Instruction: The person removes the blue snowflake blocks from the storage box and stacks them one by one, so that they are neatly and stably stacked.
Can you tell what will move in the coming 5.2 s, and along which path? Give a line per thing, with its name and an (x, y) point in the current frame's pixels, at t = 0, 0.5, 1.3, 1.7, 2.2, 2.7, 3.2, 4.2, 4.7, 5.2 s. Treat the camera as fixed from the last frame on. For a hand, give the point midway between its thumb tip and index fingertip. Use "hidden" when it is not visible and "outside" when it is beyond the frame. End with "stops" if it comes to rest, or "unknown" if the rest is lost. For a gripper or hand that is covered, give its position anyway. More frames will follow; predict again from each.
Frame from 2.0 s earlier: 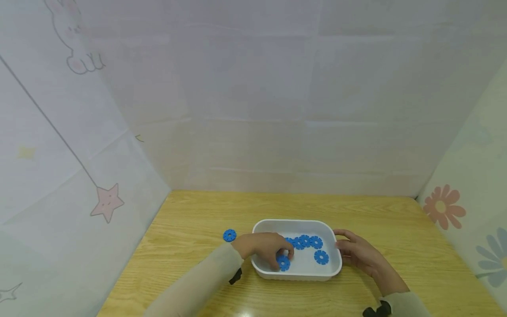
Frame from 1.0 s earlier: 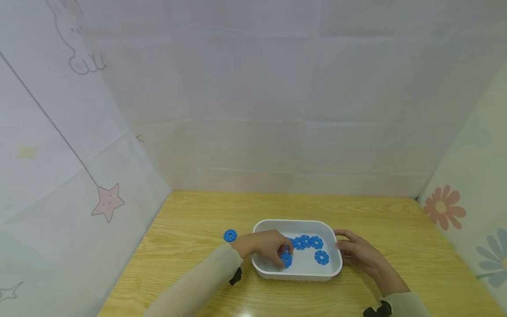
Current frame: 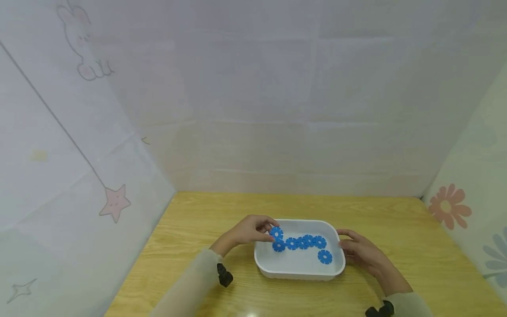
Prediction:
blue snowflake block: (276, 233) (258, 227) (235, 231) stops
left hand: (270, 234) (251, 226) (227, 230) stops

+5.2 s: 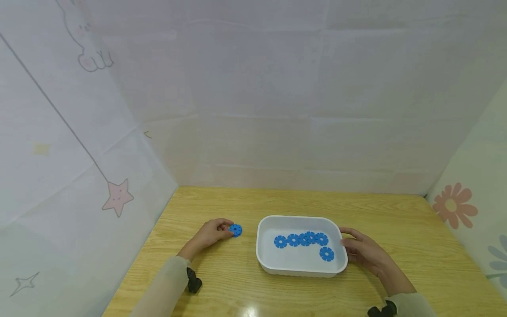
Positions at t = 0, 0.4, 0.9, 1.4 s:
left hand: (227, 228) (230, 220) (251, 220) (264, 227)

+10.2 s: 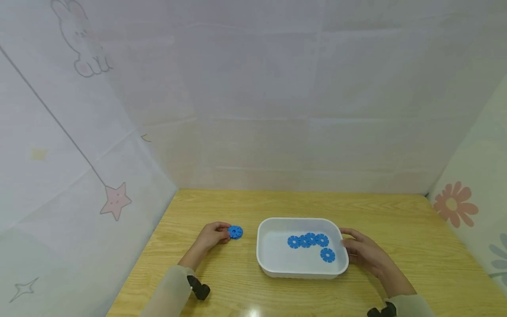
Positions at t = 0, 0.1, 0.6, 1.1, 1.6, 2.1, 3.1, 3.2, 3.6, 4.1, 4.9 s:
left hand: (224, 230) (224, 231) (223, 231) (223, 229) (235, 214) (265, 221) (286, 242) stops

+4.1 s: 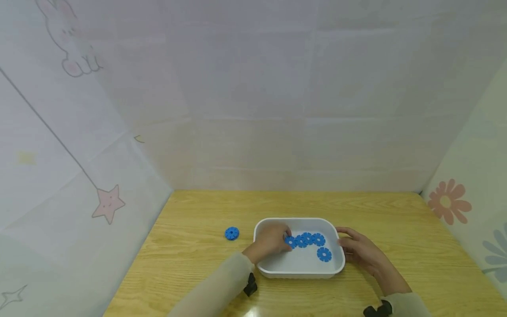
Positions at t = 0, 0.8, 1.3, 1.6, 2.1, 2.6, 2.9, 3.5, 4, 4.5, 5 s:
blue snowflake block: (290, 242) (290, 240) (283, 233) (268, 226) (236, 224) (228, 228) (229, 231) stops
left hand: (284, 245) (284, 244) (278, 235) (263, 227) (231, 225) (222, 230) stops

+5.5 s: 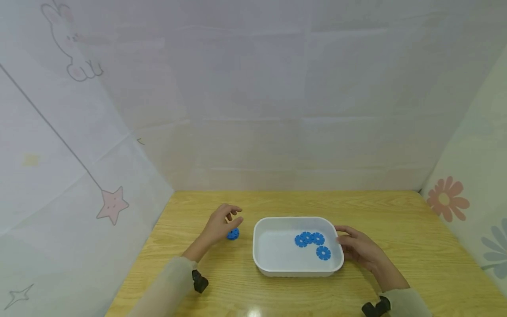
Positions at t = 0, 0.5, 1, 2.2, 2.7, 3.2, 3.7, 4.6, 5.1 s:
blue snowflake block: (301, 240) (301, 240) (301, 240) (301, 240) (300, 240) (301, 240) (296, 241) (288, 230) (265, 221)
left hand: (236, 216) (271, 227) (284, 232) (293, 240) (295, 243) (295, 244) (290, 245) (282, 231) (260, 222)

